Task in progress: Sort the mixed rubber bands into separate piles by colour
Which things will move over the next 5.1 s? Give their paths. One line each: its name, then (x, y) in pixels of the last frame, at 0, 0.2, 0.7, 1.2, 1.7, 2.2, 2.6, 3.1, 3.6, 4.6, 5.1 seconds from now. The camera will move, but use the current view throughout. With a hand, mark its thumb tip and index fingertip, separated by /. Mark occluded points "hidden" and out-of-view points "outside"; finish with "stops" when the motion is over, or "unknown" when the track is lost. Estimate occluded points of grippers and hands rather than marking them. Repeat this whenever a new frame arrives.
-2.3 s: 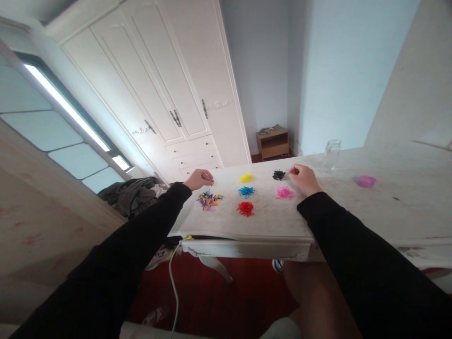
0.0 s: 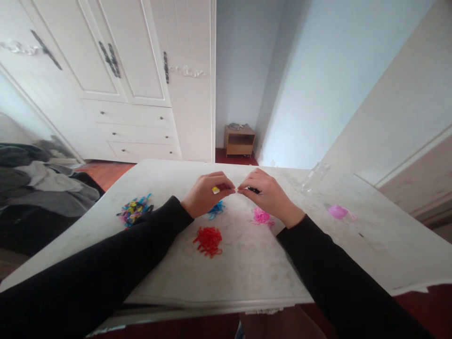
blue rubber band: hidden hidden hidden hidden hidden hidden (236, 193) (237, 193) (238, 188) (237, 190) (245, 182)
left hand: (234, 190)/(234, 191) (231, 189)/(232, 192) (223, 187)/(228, 191) (221, 184)/(224, 187) (210, 178)/(212, 180) (234, 193)/(233, 181) (237, 199)/(237, 175) (237, 195)/(235, 179) (236, 191)/(234, 191) (238, 194)/(232, 195) (232, 194)/(227, 194)
right hand: (237, 191)/(239, 195) (238, 190)/(239, 194) (245, 184)/(246, 191) (258, 176)/(258, 181) (255, 181)/(255, 185) (244, 189)/(246, 192) (236, 196)/(236, 196) (242, 191)/(243, 196) (243, 188)/(245, 191) (239, 189)/(242, 191) (259, 174)/(260, 178)

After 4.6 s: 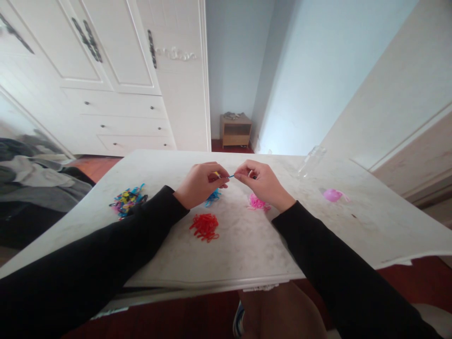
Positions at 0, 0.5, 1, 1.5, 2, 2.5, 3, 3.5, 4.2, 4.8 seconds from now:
blue rubber band: (232, 176) (240, 167) (217, 188) hidden hidden hidden hidden hidden hidden hidden
black rubber band: hidden hidden hidden hidden hidden (230, 181) (230, 180) (231, 179) (232, 175) (240, 169)
left hand: (232, 180)/(227, 182) (227, 180)/(222, 180) (212, 182)/(214, 190) (223, 187)/(224, 181) (233, 190)/(227, 177) (235, 188)/(227, 181) (234, 183)/(225, 182) (235, 184)/(225, 181) (229, 179)/(224, 179) (226, 177)/(222, 178)
right hand: (234, 174)/(236, 177) (254, 159)/(255, 163) (247, 164)/(248, 167) (239, 175)/(241, 178) (224, 189)/(228, 189) (235, 185)/(233, 186) (238, 184)/(237, 184) (239, 183)/(238, 182) (237, 177)/(238, 174) (248, 168)/(251, 162)

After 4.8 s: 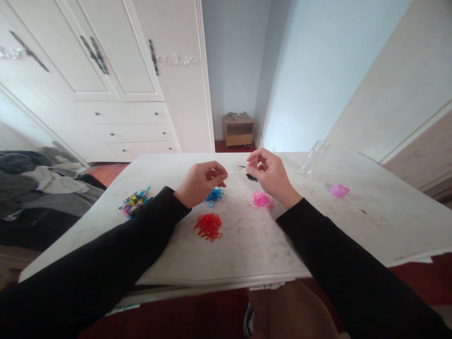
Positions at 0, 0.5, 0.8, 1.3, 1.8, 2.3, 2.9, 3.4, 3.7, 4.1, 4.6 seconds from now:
black rubber band: (242, 168) (255, 164) hidden hidden hidden hidden hidden hidden hidden hidden hidden
left hand: (228, 177)/(224, 177) (228, 179)/(225, 179) (228, 179)/(225, 180) (218, 160)/(216, 167) (150, 179)/(146, 179) (147, 193)/(144, 194) (147, 193)/(144, 188) (151, 194)/(151, 188) (149, 196)/(152, 190) (150, 190)/(151, 180) (156, 196)/(155, 184)
right hand: (249, 166)/(253, 160) (260, 165)/(262, 161) (263, 167)/(263, 164) (266, 167)/(266, 166) (269, 170)/(268, 169) (271, 173)/(269, 172) (270, 173)/(269, 174) stops

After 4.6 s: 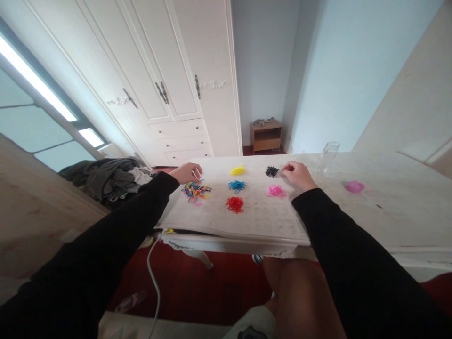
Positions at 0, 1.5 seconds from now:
left hand: (201, 184)/(200, 177) (206, 191)/(208, 185)

